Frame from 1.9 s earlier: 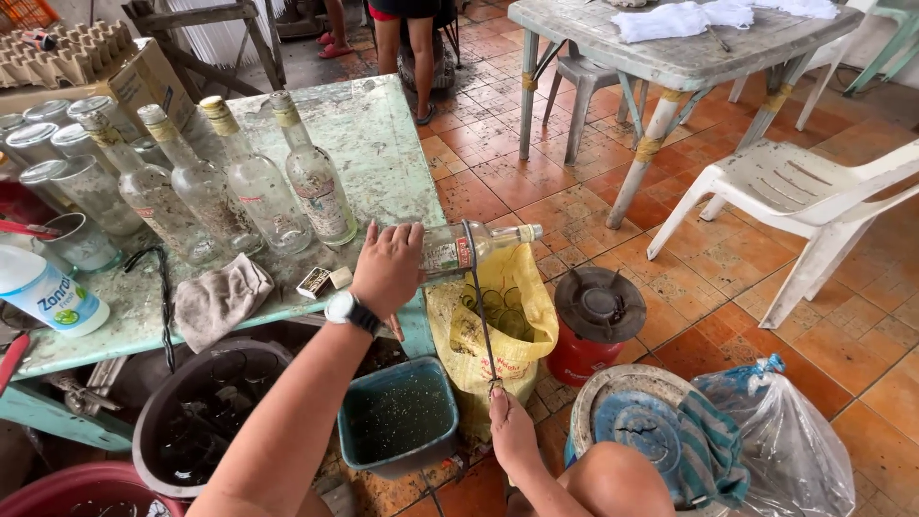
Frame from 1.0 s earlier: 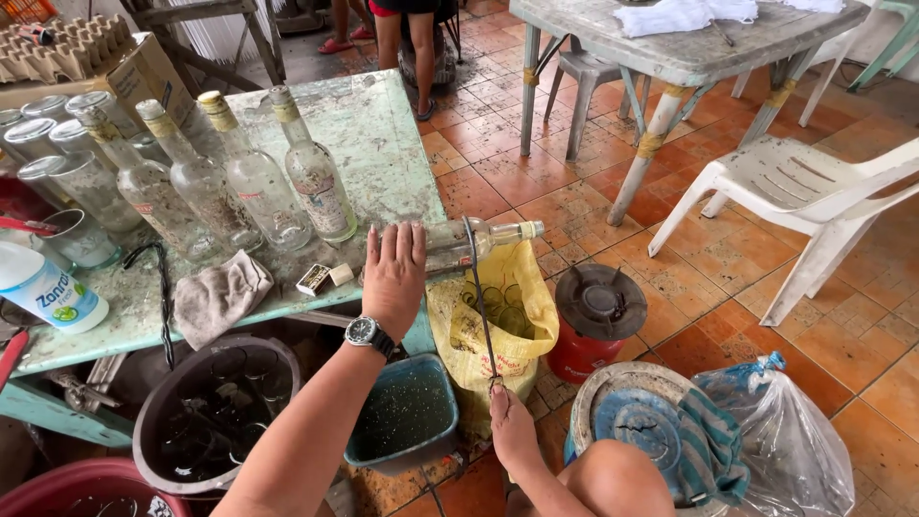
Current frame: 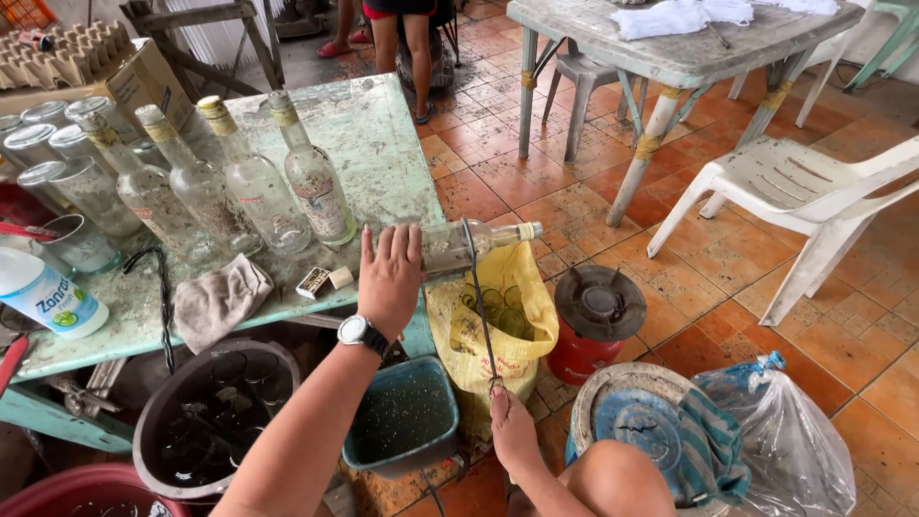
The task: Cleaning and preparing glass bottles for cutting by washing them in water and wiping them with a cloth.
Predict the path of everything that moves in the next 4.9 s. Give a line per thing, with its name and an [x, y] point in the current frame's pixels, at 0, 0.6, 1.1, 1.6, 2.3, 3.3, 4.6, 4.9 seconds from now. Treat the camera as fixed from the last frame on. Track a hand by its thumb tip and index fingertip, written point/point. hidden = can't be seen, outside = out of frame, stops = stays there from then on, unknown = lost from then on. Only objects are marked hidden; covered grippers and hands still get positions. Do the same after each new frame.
left hand: [422, 275]/[415, 224] [412, 269]/[417, 223] [417, 262]/[416, 225] [415, 268]/[416, 225] [417, 262]/[420, 234] [423, 274]/[419, 225] [419, 264]/[417, 228] [403, 275]/[416, 227]

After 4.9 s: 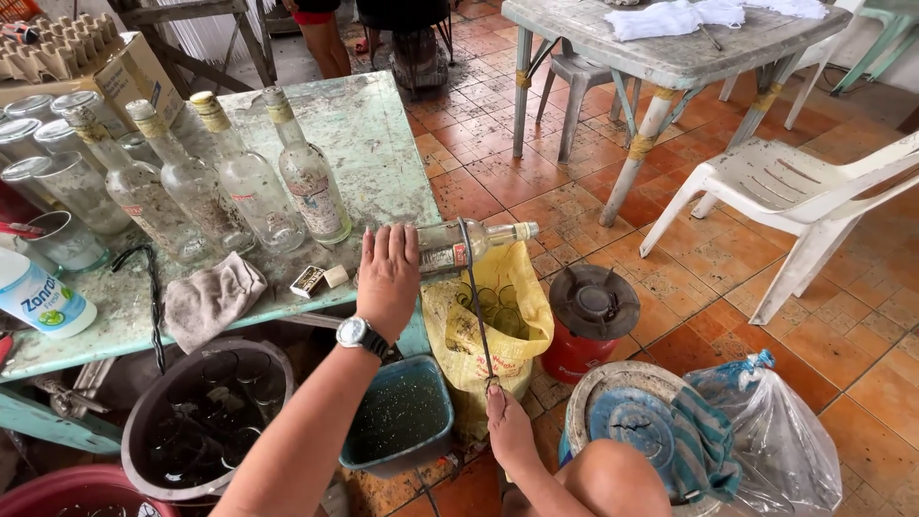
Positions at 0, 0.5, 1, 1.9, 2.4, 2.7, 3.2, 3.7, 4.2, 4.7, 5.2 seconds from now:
left hand: [397, 275]/[411, 226] [404, 272]/[412, 225] [408, 259]/[414, 229] [410, 261]/[413, 222] [409, 262]/[413, 224] [410, 265]/[413, 228] [410, 260]/[413, 226] [414, 261]/[412, 231] [410, 263]/[412, 233] [413, 261]/[415, 227] [403, 257]/[415, 222]

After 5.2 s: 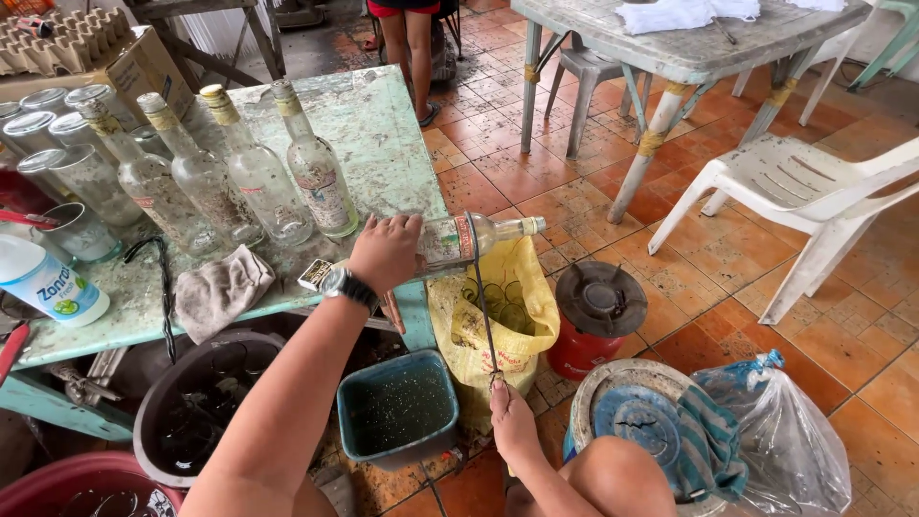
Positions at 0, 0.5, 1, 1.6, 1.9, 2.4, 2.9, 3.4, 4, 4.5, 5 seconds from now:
left hand: [409, 250]/[421, 215] [418, 253]/[420, 218] [413, 263]/[421, 221] [408, 263]/[422, 219] [419, 256]/[419, 223] [417, 258]/[419, 221] [420, 258]/[422, 220] [412, 251]/[419, 221] [424, 259]/[423, 226] [423, 264]/[421, 218] [414, 256]/[420, 219]

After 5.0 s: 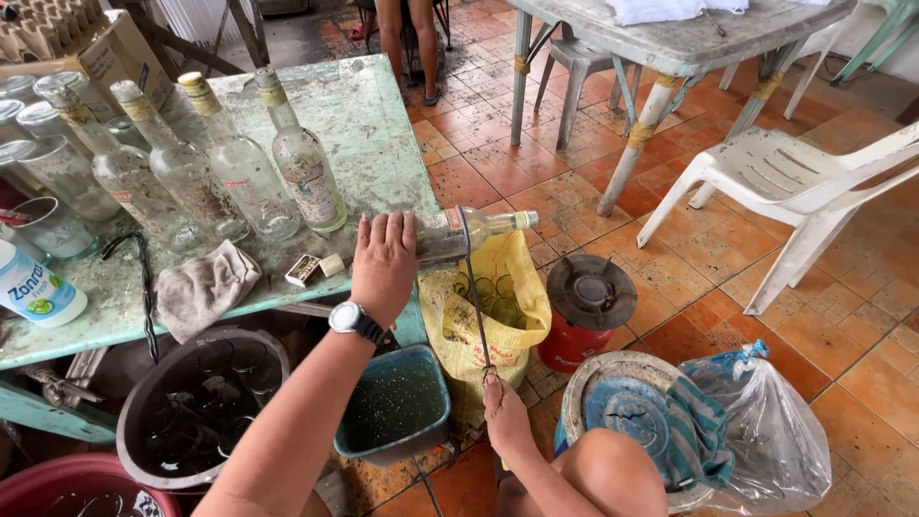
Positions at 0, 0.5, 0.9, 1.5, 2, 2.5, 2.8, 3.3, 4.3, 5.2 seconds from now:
clear glass bottle with red and white label: [435, 236] [437, 236] [436, 238] [434, 236] [433, 236] [432, 239] [436, 237] [469, 220] [489, 216] [483, 212]
metal ring rod with wooden handle: [480, 319] [480, 320] [481, 320] [479, 318] [479, 320] [479, 323] [478, 323] [485, 332] [499, 342] [491, 346]
left hand: [404, 250]/[410, 213] [409, 261]/[411, 217] [415, 256]/[410, 217] [409, 255]/[410, 213] [410, 257]/[409, 217] [412, 269]/[407, 216] [414, 264]/[397, 213] [472, 220]/[446, 169] [494, 216]/[477, 163] [486, 211]/[464, 160]

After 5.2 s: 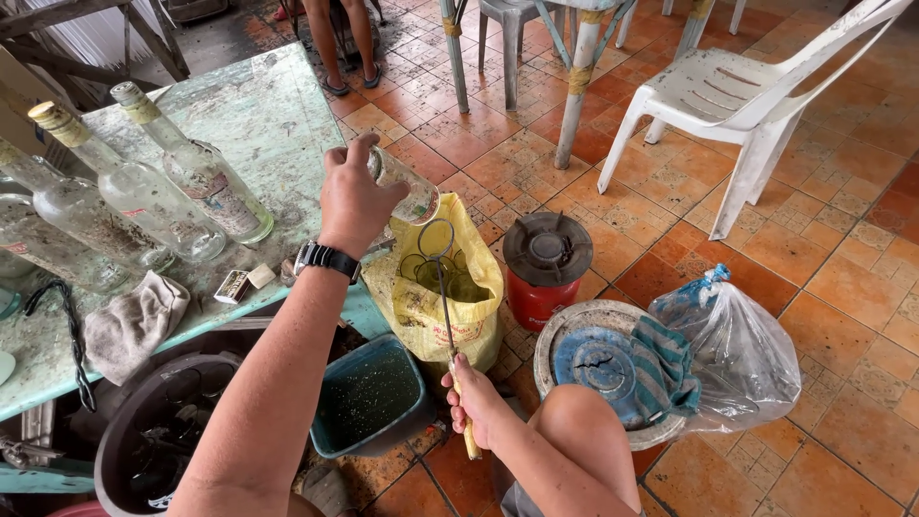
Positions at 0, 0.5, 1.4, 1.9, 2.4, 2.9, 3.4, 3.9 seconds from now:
clear glass bottle with red and white label: [404, 188] [374, 178] [396, 197] [395, 195] [349, 223] [329, 327] [328, 370] [333, 379]
metal ring rod with wooden handle: [448, 320] [516, 238] [616, 319] [578, 305] stops
left hand: [405, 187]/[372, 138] [372, 183]/[329, 135] [399, 209]/[367, 165] [397, 209]/[360, 164] [335, 231]/[295, 211] [303, 349]/[274, 318] [301, 388]/[274, 364] [307, 393]/[284, 371]
right hand: [463, 352]/[446, 384] [536, 299]/[513, 319] [636, 392]/[655, 383] [594, 364]/[607, 354] [591, 354]/[599, 347] [590, 355]/[600, 350] [585, 356]/[604, 343] [586, 358]/[598, 340]

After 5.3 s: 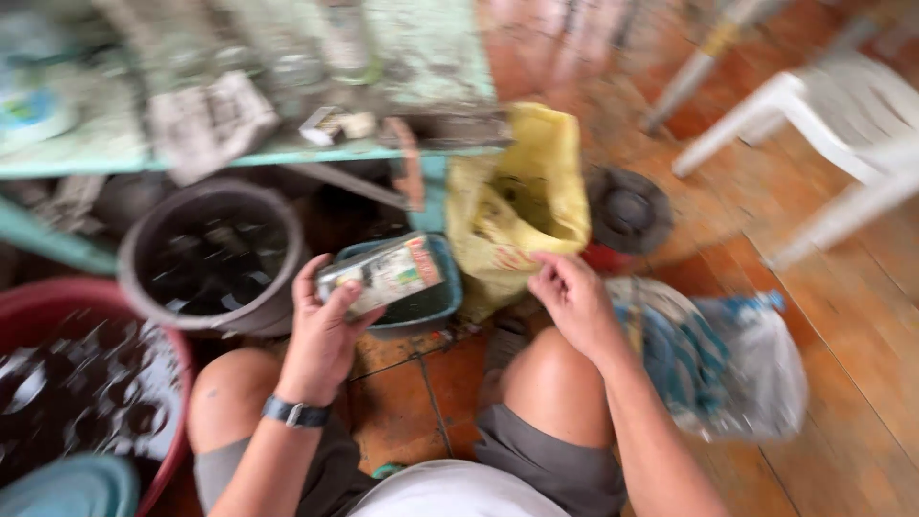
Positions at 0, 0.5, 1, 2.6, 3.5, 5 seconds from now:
clear glass bottle with red and white label: [379, 276] [184, 324] outside [407, 283] [358, 256] [302, 274]
left hand: [357, 282]/[325, 259] [114, 380]/[167, 340] outside/[34, 480] [396, 264]/[372, 261] [359, 248]/[322, 223] [245, 288]/[276, 277]
right hand: [533, 280]/[532, 260] [444, 351]/[441, 334] [429, 354]/[432, 334] [486, 326]/[501, 331] [479, 328]/[486, 332] [405, 451]/[416, 429]

